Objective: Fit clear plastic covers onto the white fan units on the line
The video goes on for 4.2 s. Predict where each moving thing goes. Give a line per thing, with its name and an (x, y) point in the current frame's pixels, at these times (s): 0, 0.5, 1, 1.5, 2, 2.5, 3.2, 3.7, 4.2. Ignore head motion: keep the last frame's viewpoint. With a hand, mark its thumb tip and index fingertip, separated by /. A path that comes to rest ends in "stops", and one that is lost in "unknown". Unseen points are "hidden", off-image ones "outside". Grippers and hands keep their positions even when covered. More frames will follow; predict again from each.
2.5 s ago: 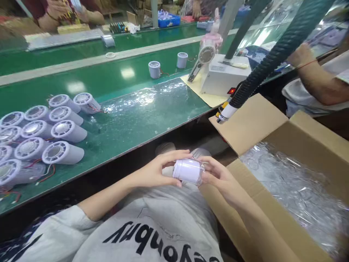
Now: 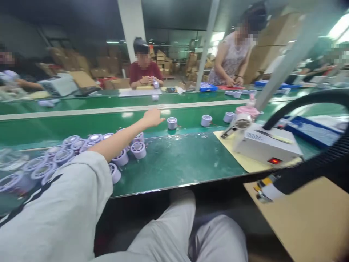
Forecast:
white fan unit: (139, 150) (144, 153) (166, 176) (199, 237) (203, 232) (212, 239) (211, 246) (214, 252) (215, 254)
clear plastic cover: hidden hidden (237, 250) (217, 239) (222, 241) (224, 242) (226, 256) (226, 261) (223, 261)

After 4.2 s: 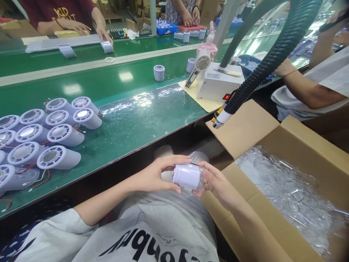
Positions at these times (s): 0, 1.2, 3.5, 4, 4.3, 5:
white fan unit: (186, 175) (187, 177) (141, 74) stops
clear plastic cover: (193, 178) (190, 178) (142, 76) stops
white fan unit: (87, 118) (87, 118) (118, 129) (173, 167) (177, 167) (181, 170)
left hand: (181, 196)/(192, 161) (181, 193)/(193, 159) (137, 134)/(130, 129) (178, 164)/(181, 163) (180, 184)/(184, 158) (178, 186)/(185, 155)
right hand: (200, 168)/(193, 171) (198, 189)/(193, 165) unknown

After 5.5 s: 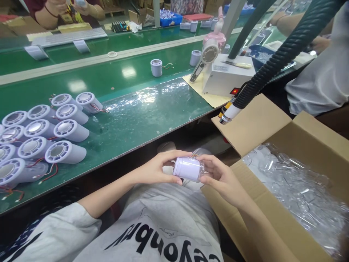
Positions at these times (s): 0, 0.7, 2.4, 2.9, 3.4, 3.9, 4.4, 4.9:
white fan unit: (187, 169) (188, 171) (142, 59) (139, 71) stops
clear plastic cover: (196, 171) (195, 173) (144, 61) (139, 73) stops
white fan unit: (89, 102) (89, 102) (89, 102) (89, 102) (148, 136) (187, 161) (190, 168) (192, 163)
clear plastic cover: hidden hidden hidden hidden (211, 168) (204, 164) (200, 170) (205, 166)
left hand: (183, 187)/(193, 155) (181, 188)/(194, 157) (153, 66)/(139, 57) (109, 96)/(100, 87) (147, 115)/(153, 127) (193, 179)/(194, 155) (189, 186)/(198, 159) (194, 174)/(194, 151)
right hand: (198, 176)/(196, 161) (203, 159)/(195, 168) (257, 145)/(255, 148) unknown

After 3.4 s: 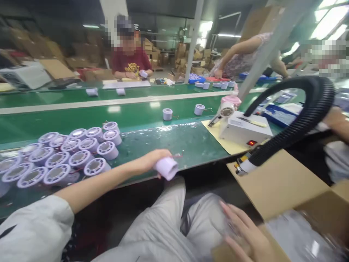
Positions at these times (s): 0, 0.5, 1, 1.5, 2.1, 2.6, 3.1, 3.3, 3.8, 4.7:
white fan unit: (166, 168) (200, 207) (202, 217) (205, 211) (232, 174) (224, 203) (219, 227) (217, 229) (215, 233) (213, 235)
clear plastic cover: (226, 224) (218, 216) (213, 223) (218, 220) (239, 182) (235, 213) (230, 236) (228, 238) (224, 242) (220, 243)
left hand: (170, 151)/(172, 160) (205, 231)/(208, 201) (200, 241)/(212, 207) (206, 225)/(208, 197) (239, 180)/(238, 169) (226, 220)/(229, 191) (214, 251)/(230, 213) (212, 254)/(229, 215) (207, 257)/(227, 218) (208, 258)/(227, 221)
right hand: (226, 231)/(219, 205) (215, 217)/(213, 225) (216, 217)/(219, 233) (211, 231)/(214, 202) (240, 188)/(242, 179) (234, 225)/(237, 208) (233, 249)/(233, 224) (234, 249)/(231, 224) (236, 239)/(229, 227) (225, 223)/(212, 246)

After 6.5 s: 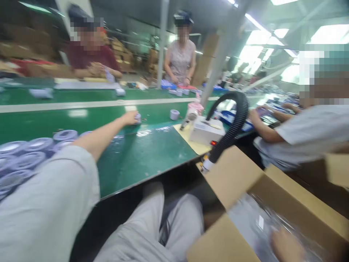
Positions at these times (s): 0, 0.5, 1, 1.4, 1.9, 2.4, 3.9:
white fan unit: (136, 118) (145, 118) stops
clear plastic cover: (137, 119) (145, 119) stops
white fan unit: hidden (85, 142) (115, 161) (171, 224) (177, 216) (180, 218) (197, 188)
clear plastic cover: hidden hidden (257, 222) (190, 214) (193, 220) (194, 224) (203, 195)
left hand: (144, 119)/(141, 116) (87, 145)/(102, 137) (125, 147)/(130, 155) (182, 216)/(182, 220) (185, 229)/(184, 210) (181, 236)/(185, 204) (192, 190)/(191, 178)

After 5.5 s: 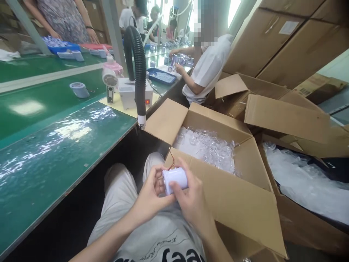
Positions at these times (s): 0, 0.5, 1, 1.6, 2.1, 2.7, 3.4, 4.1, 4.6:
white fan unit: (175, 180) (153, 166) (135, 188) (128, 188) (140, 186) (132, 183) (130, 187) (130, 189) (125, 188)
clear plastic cover: hidden hidden (185, 135) (144, 172) (148, 180) (142, 179) (138, 184) (137, 187) (131, 185)
left hand: (179, 193)/(167, 172) (160, 171)/(147, 163) (128, 172)/(136, 175) (133, 183)/(136, 180) (150, 200)/(146, 172) (133, 198)/(134, 168) (131, 206)/(132, 172) (128, 211)/(128, 175) (124, 200)/(126, 174)
right hand: (176, 179)/(178, 159) (182, 136)/(183, 139) (181, 135)/(183, 139) (150, 180)/(138, 178) (147, 174)/(152, 182) (143, 188)/(137, 175) (138, 178)/(137, 175) (137, 169)/(136, 194) (138, 196)/(128, 177)

